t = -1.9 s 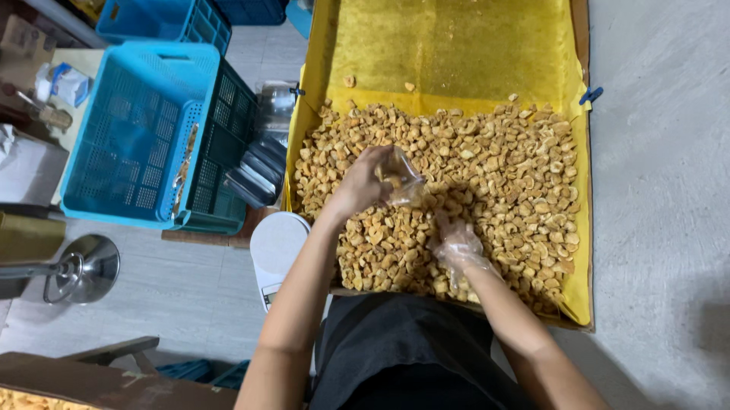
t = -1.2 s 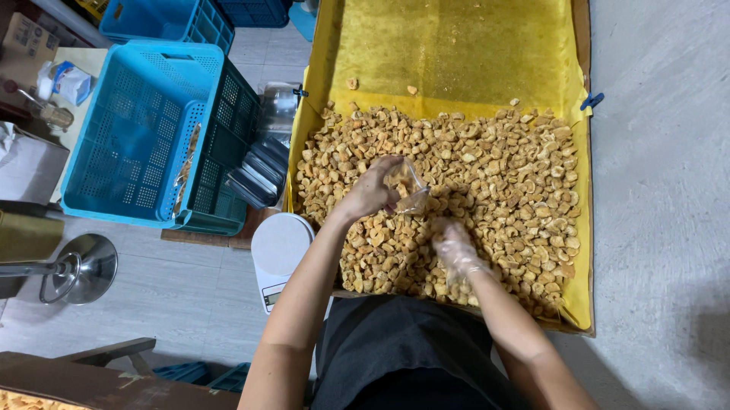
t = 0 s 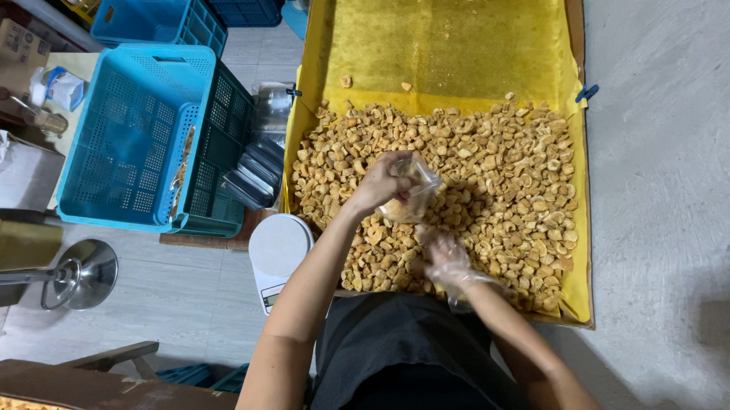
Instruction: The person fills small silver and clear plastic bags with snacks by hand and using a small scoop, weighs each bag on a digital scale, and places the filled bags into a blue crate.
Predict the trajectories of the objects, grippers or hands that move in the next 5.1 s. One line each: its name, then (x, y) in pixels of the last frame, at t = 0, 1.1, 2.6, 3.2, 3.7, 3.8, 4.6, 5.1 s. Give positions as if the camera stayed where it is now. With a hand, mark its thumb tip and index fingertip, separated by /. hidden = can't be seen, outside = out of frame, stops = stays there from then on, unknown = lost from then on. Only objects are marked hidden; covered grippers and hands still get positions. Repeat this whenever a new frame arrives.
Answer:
silver and clear plastic bag: (413, 189) (435, 182) (403, 184) (429, 187) (407, 189) (401, 200) (398, 185) (413, 190)
left hand: (409, 186)/(410, 152) (425, 191)/(428, 155) (385, 192)/(400, 162) (415, 193)/(424, 161) (397, 192)/(413, 169) (395, 192)/(413, 170) (382, 192)/(402, 158) (396, 187)/(414, 166)
right hand: (419, 253)/(424, 213) (482, 133)/(479, 126) (443, 234)/(449, 225) (431, 164)/(425, 151) (448, 209)/(453, 200) (445, 246)/(450, 234) (452, 231)/(449, 227) (437, 169)/(437, 153)

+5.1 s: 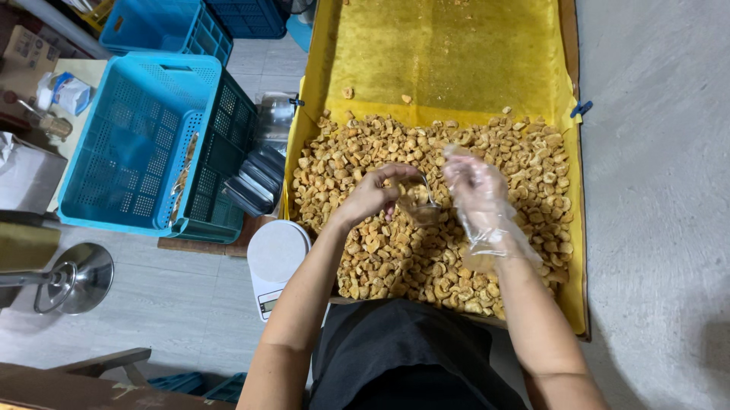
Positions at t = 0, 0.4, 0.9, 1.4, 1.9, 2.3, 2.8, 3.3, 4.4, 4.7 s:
silver and clear plastic bag: (416, 197) (376, 206) (246, 241) (218, 251) (204, 258) (209, 258) (209, 258) (209, 258) (240, 199) (241, 184)
left hand: (399, 194)/(417, 174) (361, 203)/(376, 179) (230, 240)/(229, 213) (210, 253)/(202, 227) (195, 256)/(188, 238) (184, 248)/(179, 240) (197, 265)/(139, 248) (176, 277)/(118, 263) (218, 171)/(213, 175) (212, 130)/(197, 141)
right hand: (440, 177)/(440, 162) (436, 189)/(435, 177) (365, 204)/(364, 194) (342, 215)/(340, 205) (345, 209)/(344, 197) (373, 200)/(373, 194) (354, 219)/(351, 210) (312, 201)/(309, 187) (309, 228)/(298, 224) (305, 206)/(305, 224)

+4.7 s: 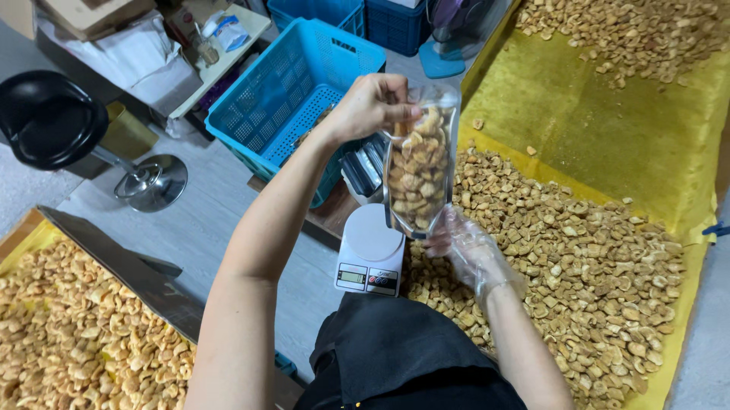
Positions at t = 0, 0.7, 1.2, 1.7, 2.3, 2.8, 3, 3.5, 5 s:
silver and clear plastic bag: (420, 165) (432, 268) (430, 268) (421, 271) (412, 269) (326, 131) (285, 62) (330, 92) (350, 100)
left hand: (418, 111)/(399, 114) (441, 223)/(452, 215) (435, 212)/(441, 196) (428, 220)/(419, 211) (399, 216)/(398, 199) (316, 109)/(326, 101) (284, 49)/(286, 33) (320, 90)/(317, 71) (342, 155)/(340, 165)
right hand: (444, 209)/(428, 224) (462, 226)/(451, 214) (462, 218)/(459, 210) (448, 213)/(454, 219) (436, 218)/(428, 215) (341, 97)/(331, 86) (302, 38)/(286, 27) (329, 75)/(322, 70) (401, 133)/(399, 131)

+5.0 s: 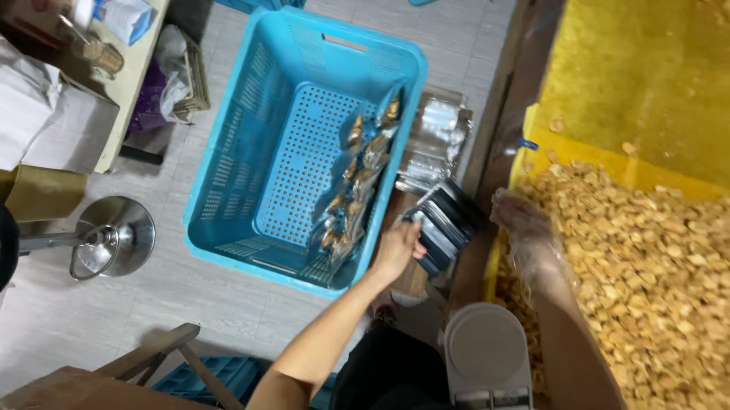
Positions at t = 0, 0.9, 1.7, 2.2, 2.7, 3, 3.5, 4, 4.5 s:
silver and clear plastic bag: hidden (442, 265) (708, 302) outside outside (726, 322) outside outside outside
left hand: (416, 229)/(414, 241) (423, 268)/(431, 264) (707, 359)/(696, 349) outside/(725, 370) (729, 365)/outside (724, 362)/outside outside (709, 355)/(703, 314) (702, 322)/(681, 316)
right hand: (517, 207)/(506, 197) (611, 351)/(603, 328) outside outside outside/(727, 353) (727, 336)/(722, 335) outside outside outside

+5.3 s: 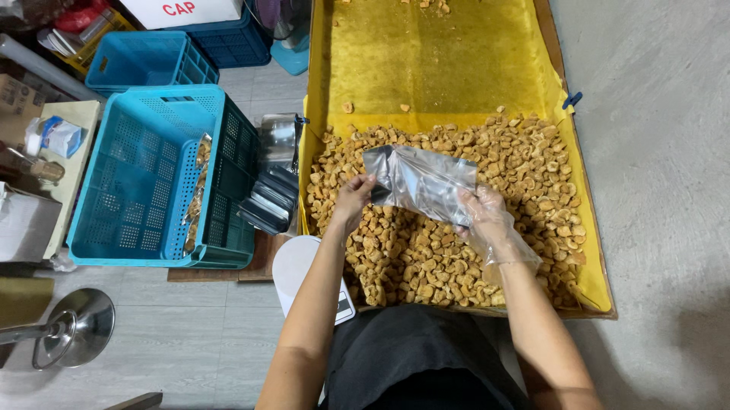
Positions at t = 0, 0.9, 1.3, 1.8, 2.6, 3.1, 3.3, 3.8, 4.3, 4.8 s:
silver and clear plastic bag: (420, 183) (425, 201) (410, 178) (383, 205) (456, 202) (481, 205) (478, 208) (467, 201) (457, 198) (460, 197)
left hand: (371, 178)/(376, 183) (402, 204)/(410, 197) (382, 191)/(402, 162) (369, 220)/(374, 189) (448, 219)/(446, 186) (472, 220)/(466, 188) (479, 216)/(469, 185) (458, 213)/(458, 180) (443, 212)/(443, 177) (445, 214)/(445, 176)
right hand: (458, 191)/(451, 192) (420, 195)/(422, 192) (450, 143)/(443, 145) (412, 214)/(429, 171) (520, 172)/(504, 158) (512, 171)/(515, 154) (509, 160)/(522, 140) (534, 175)/(520, 158) (495, 246)/(529, 226) (495, 257)/(504, 239)

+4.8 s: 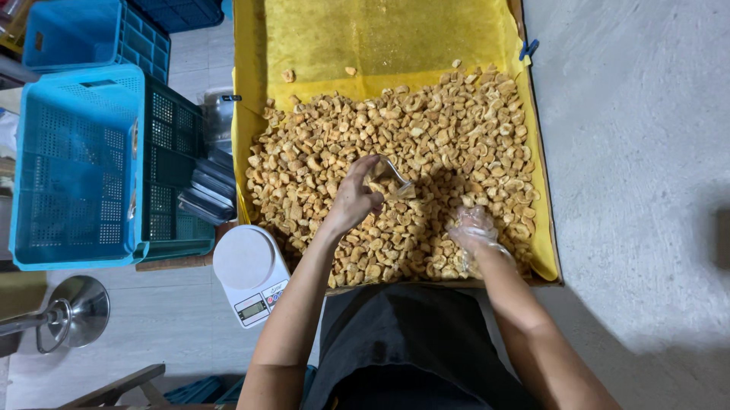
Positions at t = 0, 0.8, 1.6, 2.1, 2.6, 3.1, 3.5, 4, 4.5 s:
silver and clear plastic bag: (394, 179) (401, 180) (373, 187) (391, 185) (397, 188) (386, 184) (376, 182) (389, 183) (369, 189)
left hand: (377, 199)/(377, 157) (403, 193)/(390, 156) (365, 195)/(371, 160) (381, 202)/(383, 168) (393, 193)/(389, 156) (373, 190)/(376, 159) (366, 194)/(370, 164) (376, 189)/(373, 155) (356, 186)/(364, 157)
right hand: (449, 231)/(461, 211) (407, 147)/(398, 146) (437, 235)/(456, 210) (443, 181)/(440, 167) (411, 134)/(404, 131) (435, 202)/(437, 188) (415, 214)/(419, 221) (384, 163)/(383, 137) (439, 155)/(399, 136)

